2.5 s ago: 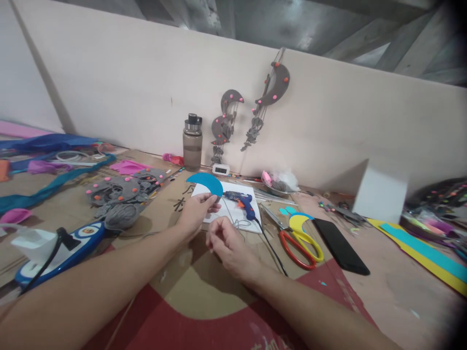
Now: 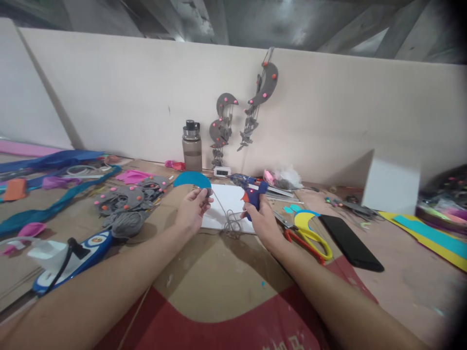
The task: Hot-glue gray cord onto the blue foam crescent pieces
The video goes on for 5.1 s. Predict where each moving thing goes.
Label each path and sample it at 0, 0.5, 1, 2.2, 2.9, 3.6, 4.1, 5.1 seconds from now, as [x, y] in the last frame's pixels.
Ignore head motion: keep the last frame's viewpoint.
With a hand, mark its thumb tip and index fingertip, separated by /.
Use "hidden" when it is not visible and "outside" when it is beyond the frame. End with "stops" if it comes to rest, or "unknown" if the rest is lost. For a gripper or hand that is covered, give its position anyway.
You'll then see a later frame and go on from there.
blue hot glue gun: [252, 190] [239, 197] [239, 197] [237, 198] [238, 198] [238, 199] [238, 199] [242, 198]
right hand: [247, 204]/[245, 197] [236, 212]/[232, 209] [236, 212]/[232, 209] [235, 214]/[232, 209] [235, 214]/[232, 208] [235, 214]/[232, 206] [235, 214]/[233, 207] [241, 206]/[241, 208]

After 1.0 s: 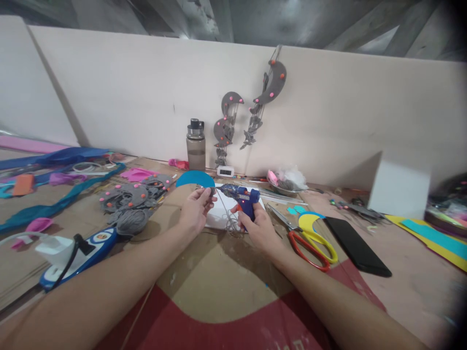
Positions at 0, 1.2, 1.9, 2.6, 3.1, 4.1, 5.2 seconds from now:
blue foam crescent: [197, 178] [198, 178] [198, 177] [198, 178] [197, 178] [197, 176] [221, 177]
left hand: [212, 190]/[210, 191] [214, 191]/[211, 192] [214, 190]/[210, 192] [213, 190]/[210, 192] [214, 191]/[211, 192] [213, 189]/[211, 192] [227, 194]/[227, 198]
right hand: [240, 212]/[237, 209] [239, 214]/[236, 209] [239, 214]/[237, 208] [239, 214]/[237, 206] [240, 214]/[237, 207] [245, 206]/[245, 208] [239, 196]/[238, 200]

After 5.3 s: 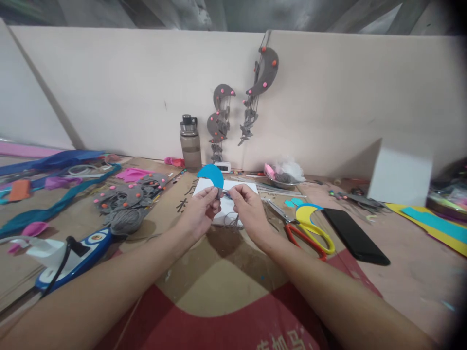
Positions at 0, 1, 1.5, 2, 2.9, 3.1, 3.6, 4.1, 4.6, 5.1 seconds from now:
blue foam crescent: [213, 173] [233, 184] [239, 183] [238, 184] [207, 173] [213, 178] [210, 175] [211, 176] [218, 179] [219, 178]
gray cord: [231, 220] [231, 218] [232, 219] [231, 216] [220, 253] stops
blue hot glue gun: hidden hidden hidden hidden [229, 196] [241, 199] [268, 167] [232, 186] [229, 191] [230, 191]
left hand: [219, 189]/[220, 194] [225, 195]/[225, 194] [227, 198]/[229, 202] [226, 197]/[228, 200] [199, 183]/[199, 189] [204, 185]/[204, 192] [201, 184]/[203, 189] [205, 186]/[205, 191] [210, 189]/[210, 195] [210, 190]/[211, 194]
right hand: [232, 191]/[230, 196] [233, 193]/[232, 198] [234, 193]/[234, 198] [233, 195]/[233, 200] [234, 201]/[237, 203] [241, 208]/[252, 205] [262, 185]/[266, 178] [228, 200]/[228, 194] stops

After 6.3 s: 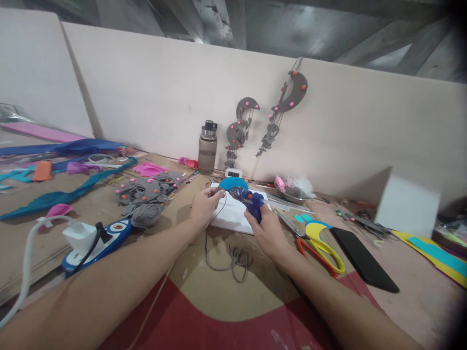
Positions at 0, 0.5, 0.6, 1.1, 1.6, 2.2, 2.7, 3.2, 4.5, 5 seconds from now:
blue foam crescent: [234, 182] [230, 179] [229, 179] [247, 192] [249, 184] [256, 195] [258, 195] [260, 196] [264, 198] [239, 189]
left hand: [226, 191]/[223, 196] [222, 188]/[220, 193] [222, 188]/[220, 193] [235, 198]/[233, 201] [235, 195]/[234, 200] [243, 203]/[240, 204] [242, 201]/[243, 207] [243, 203]/[244, 209] [252, 211]/[245, 206] [246, 208]/[243, 211]
right hand: [247, 211]/[246, 203] [251, 207]/[252, 203] [252, 207]/[252, 206] [254, 208]/[257, 213] [251, 204]/[252, 204] [245, 206]/[246, 207] [254, 203]/[251, 211] [255, 204]/[251, 209] [253, 206]/[251, 210] [251, 209]/[254, 209]

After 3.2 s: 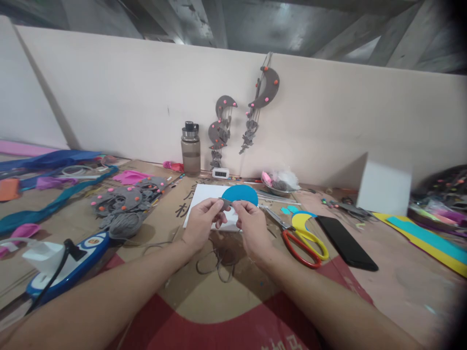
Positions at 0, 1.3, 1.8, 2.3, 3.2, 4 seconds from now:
blue foam crescent: [241, 193] [244, 195] [220, 189] [221, 188] [218, 188] [206, 184]
left hand: [224, 202]/[226, 208] [233, 209]/[227, 205] [229, 207]/[227, 210] [230, 208]/[226, 209] [229, 207]/[227, 209] [218, 202]/[216, 202]
right hand: [236, 202]/[233, 208] [235, 204]/[234, 209] [233, 208]/[236, 207] [234, 208]/[240, 207] [231, 215]/[235, 210] [219, 230]/[219, 234]

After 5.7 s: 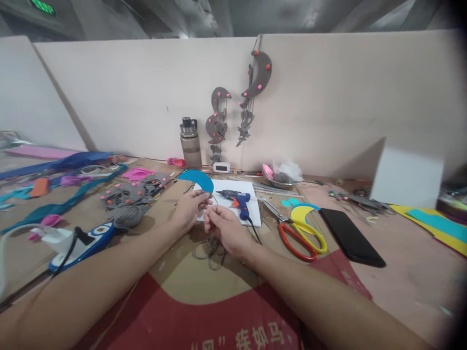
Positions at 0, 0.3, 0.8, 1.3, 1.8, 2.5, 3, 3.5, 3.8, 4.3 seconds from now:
blue hot glue gun: [239, 199] [239, 199] [239, 199] [239, 199] [233, 197] [243, 187] [248, 175] [231, 188] [229, 189] [228, 192]
right hand: [208, 211]/[208, 218] [206, 217]/[211, 225] [208, 215]/[209, 221] [206, 218]/[209, 223] [229, 202]/[237, 200] [245, 197]/[244, 198] [238, 192]/[240, 188] [226, 204]/[224, 198] stops

